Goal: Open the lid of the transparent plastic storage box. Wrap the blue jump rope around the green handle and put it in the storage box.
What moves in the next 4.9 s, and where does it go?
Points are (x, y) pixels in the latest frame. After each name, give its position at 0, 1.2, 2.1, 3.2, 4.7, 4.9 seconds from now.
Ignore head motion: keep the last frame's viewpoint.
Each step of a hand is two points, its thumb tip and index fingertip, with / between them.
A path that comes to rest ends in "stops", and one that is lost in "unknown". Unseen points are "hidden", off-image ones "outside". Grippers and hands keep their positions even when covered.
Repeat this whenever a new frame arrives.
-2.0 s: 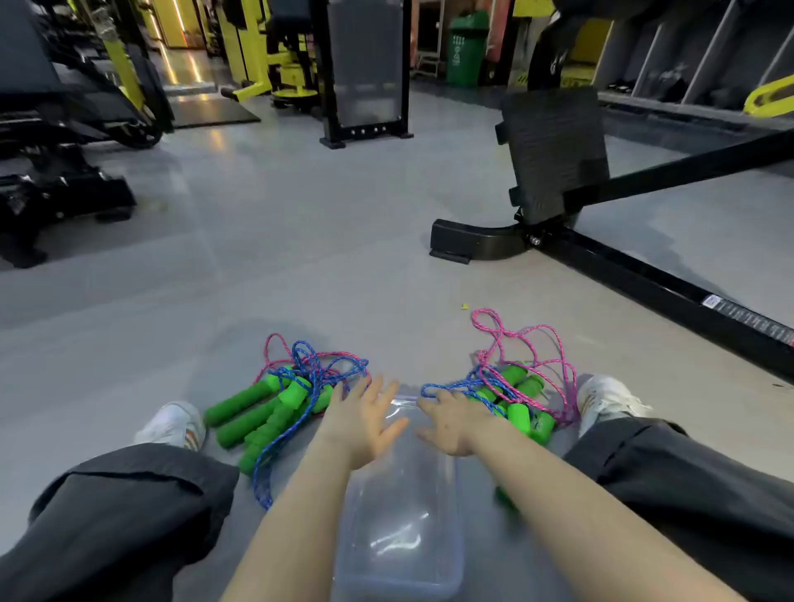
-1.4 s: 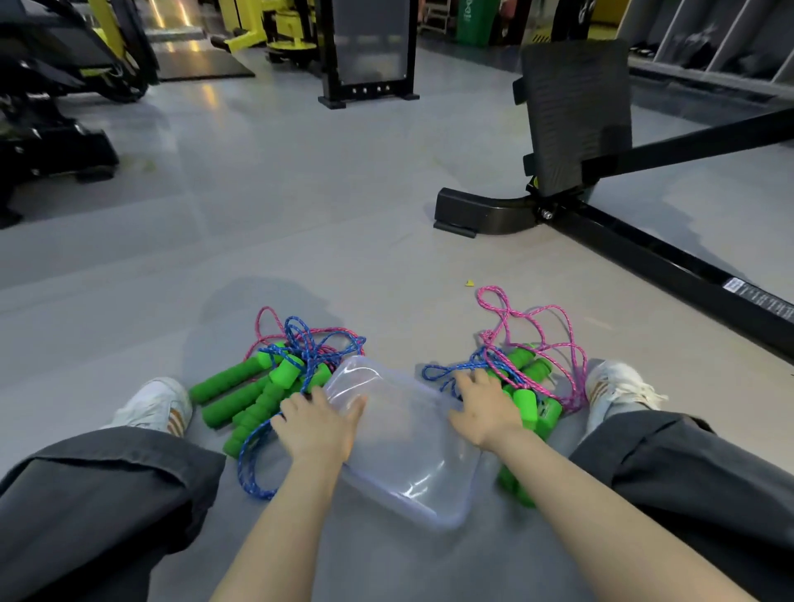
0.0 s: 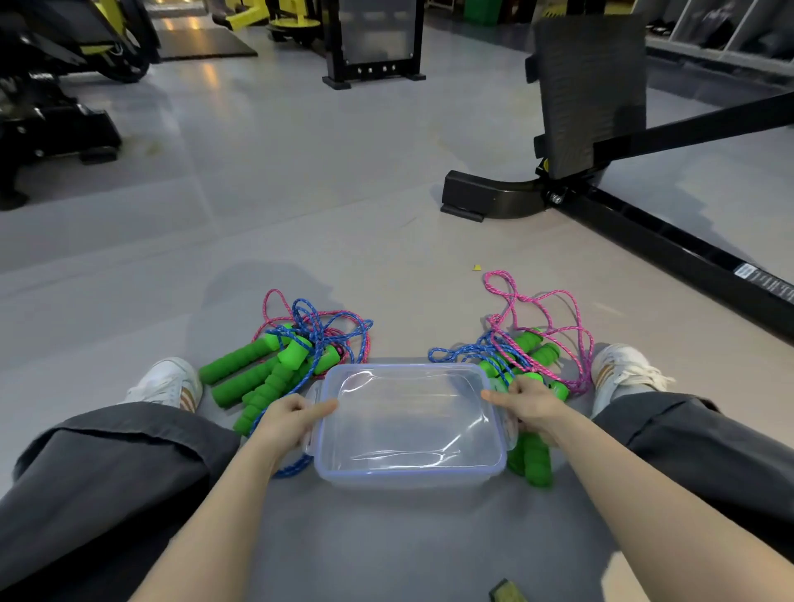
clear plastic lid with blue rim: (411, 420) (413, 436) (417, 371) (511, 326) (409, 471) (409, 471)
transparent plastic storage box: (411, 437) (413, 451) (421, 446) (402, 376) (405, 440) (394, 425)
left hand: (339, 406)/(315, 417) (357, 381)/(364, 397) (358, 318)/(368, 335) (345, 350)/(341, 375) (310, 364)/(309, 380) (272, 363)/(258, 356)
right hand: (479, 394)/(513, 395) (466, 378)/(454, 403) (495, 344)/(492, 315) (543, 324)/(539, 340) (415, 364)/(423, 341) (355, 354)/(363, 346)

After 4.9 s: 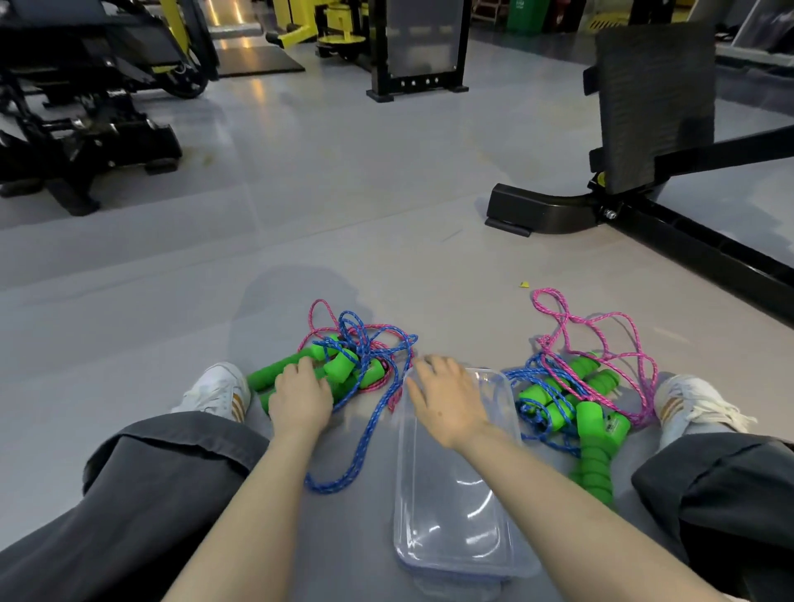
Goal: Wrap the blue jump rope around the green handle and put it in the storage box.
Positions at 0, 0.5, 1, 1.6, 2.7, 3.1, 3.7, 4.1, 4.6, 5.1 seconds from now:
blue jump rope with green handles: (335, 371) (326, 357) (319, 363) (318, 364) (315, 235) (288, 160) (301, 164) (352, 193) (442, 221) (455, 223)
left hand: (321, 376)/(306, 367) (321, 365)/(306, 355) (307, 380)/(298, 358) (307, 386)/(297, 380) (288, 252)/(295, 223) (293, 216)/(284, 224) (329, 204)/(327, 207) (323, 227)/(312, 220) (426, 254)/(411, 203) (432, 259)/(403, 214)
right hand: (408, 373)/(412, 363) (372, 372)/(376, 372) (388, 365)/(387, 364) (380, 359)/(379, 356) (467, 252)/(482, 253) (506, 190)/(492, 220) (548, 212)/(554, 219) (596, 280)/(603, 234) (450, 245)/(460, 214) (477, 243)/(477, 199)

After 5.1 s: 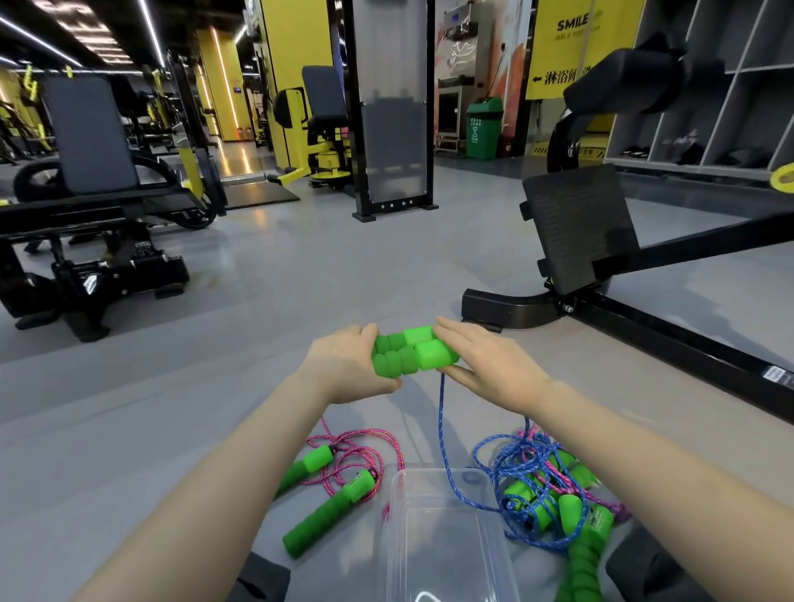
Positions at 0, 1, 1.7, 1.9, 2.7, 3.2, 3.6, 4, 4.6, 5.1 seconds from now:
blue jump rope with green handles: (413, 353) (429, 351) (372, 322) (392, 331) (423, 382) (416, 328) (381, 325) (422, 383) (422, 316) (376, 335)
left hand: (402, 375)/(377, 339) (435, 323)/(441, 384) (372, 287)/(388, 348) (393, 297)/(403, 359) (435, 348)/(414, 411) (414, 297)/(431, 359) (380, 298)/(377, 349) (435, 366)/(397, 401) (417, 289)/(426, 347) (376, 308)/(369, 356)
right hand: (437, 360)/(434, 324) (481, 338)/(482, 348) (456, 328)/(459, 353) (445, 375)/(447, 372) (476, 327)/(450, 332) (453, 339)/(452, 357) (450, 368)/(455, 373) (439, 298)/(487, 336) (461, 327)/(465, 368) (438, 334)/(444, 367)

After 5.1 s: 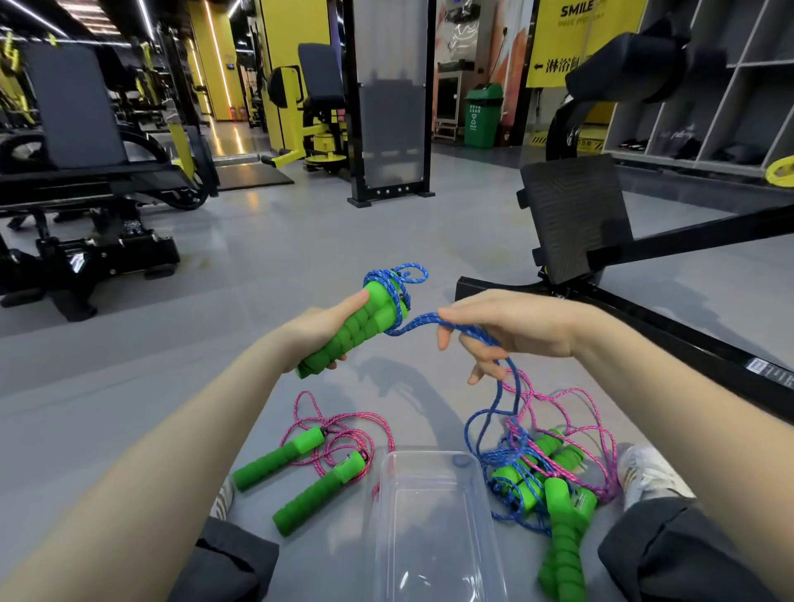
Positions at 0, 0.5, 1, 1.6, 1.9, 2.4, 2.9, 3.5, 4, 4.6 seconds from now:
blue jump rope with green handles: (370, 315) (406, 386) (432, 322) (383, 319) (424, 358) (485, 330) (409, 304) (419, 342) (459, 392) (407, 306)
left hand: (370, 289)/(362, 338) (424, 369)/(379, 403) (432, 293)/(426, 353) (392, 292)/(363, 343) (431, 343)/(389, 370) (487, 303)/(459, 358) (415, 274)/(410, 332) (437, 326)/(385, 361) (476, 361)/(424, 412) (404, 273)/(408, 339)
right hand: (433, 315)/(438, 348) (467, 254)/(467, 285) (466, 345)/(469, 365) (455, 330)/(466, 348) (456, 278)/(478, 306) (488, 284)/(488, 305) (456, 347)/(460, 359) (497, 304)/(475, 313) (453, 304)/(443, 300) (441, 325)/(442, 343)

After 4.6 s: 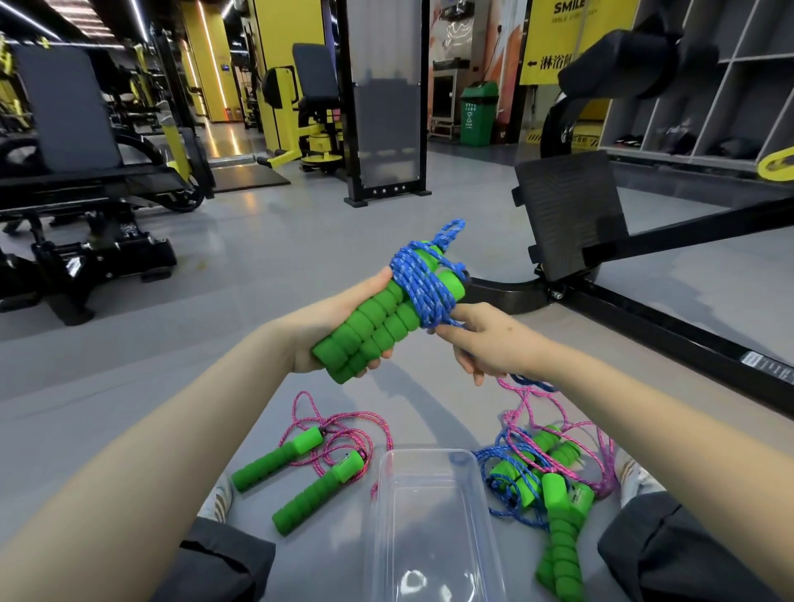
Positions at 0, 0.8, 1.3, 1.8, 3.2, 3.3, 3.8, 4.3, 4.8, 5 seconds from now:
blue jump rope with green handles: (401, 305) (394, 332) (427, 348) (434, 349) (455, 342) (457, 341) (465, 328) (464, 314) (442, 285) (443, 288)
left hand: (397, 273)/(402, 338) (401, 298)/(393, 349) (448, 321)/(389, 358) (454, 361)/(396, 353) (426, 347)/(434, 310) (418, 356)/(429, 314) (432, 342)/(457, 310) (423, 322)/(449, 297) (436, 270)/(437, 276) (437, 275)/(442, 275)
right hand: (436, 324)/(437, 341) (441, 326)/(455, 331) (447, 315)/(451, 314) (435, 339)/(433, 338) (447, 309)/(449, 311) (452, 315)/(455, 317) (462, 286)/(461, 291) (477, 287)/(463, 303) (450, 270)/(456, 270) (448, 276)/(461, 269)

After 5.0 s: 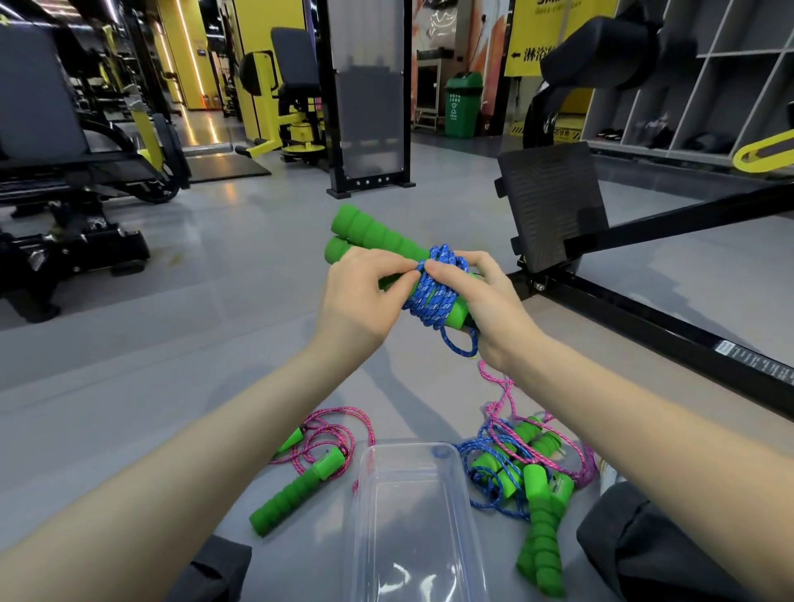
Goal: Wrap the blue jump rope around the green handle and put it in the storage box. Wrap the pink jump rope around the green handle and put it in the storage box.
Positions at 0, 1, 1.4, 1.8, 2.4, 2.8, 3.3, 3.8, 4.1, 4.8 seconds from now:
blue jump rope with green handles: (419, 279) (417, 282) (418, 302) (396, 342) (409, 525) (387, 548) stops
pink jump rope with green handles: (304, 459) (304, 459) (304, 459) (304, 459) (304, 459) (304, 459) (304, 459) (304, 459) (287, 457) (307, 447)
left hand: (413, 266)/(420, 266) (400, 272)/(405, 242) (399, 322)/(409, 256) (390, 392)/(389, 375) (408, 498)/(376, 513) (399, 580)/(369, 540) (390, 600)/(360, 539) (399, 518)/(361, 508) (309, 478)/(275, 452) (308, 486)/(286, 456)
right hand: (426, 266)/(440, 259) (434, 258)/(438, 255) (424, 274)/(424, 280) (480, 288)/(431, 328) (415, 491)/(402, 506) (392, 519)/(396, 533) (394, 514)/(411, 522) (405, 475)/(410, 487) (362, 437)/(368, 443) (355, 434)/(357, 419)

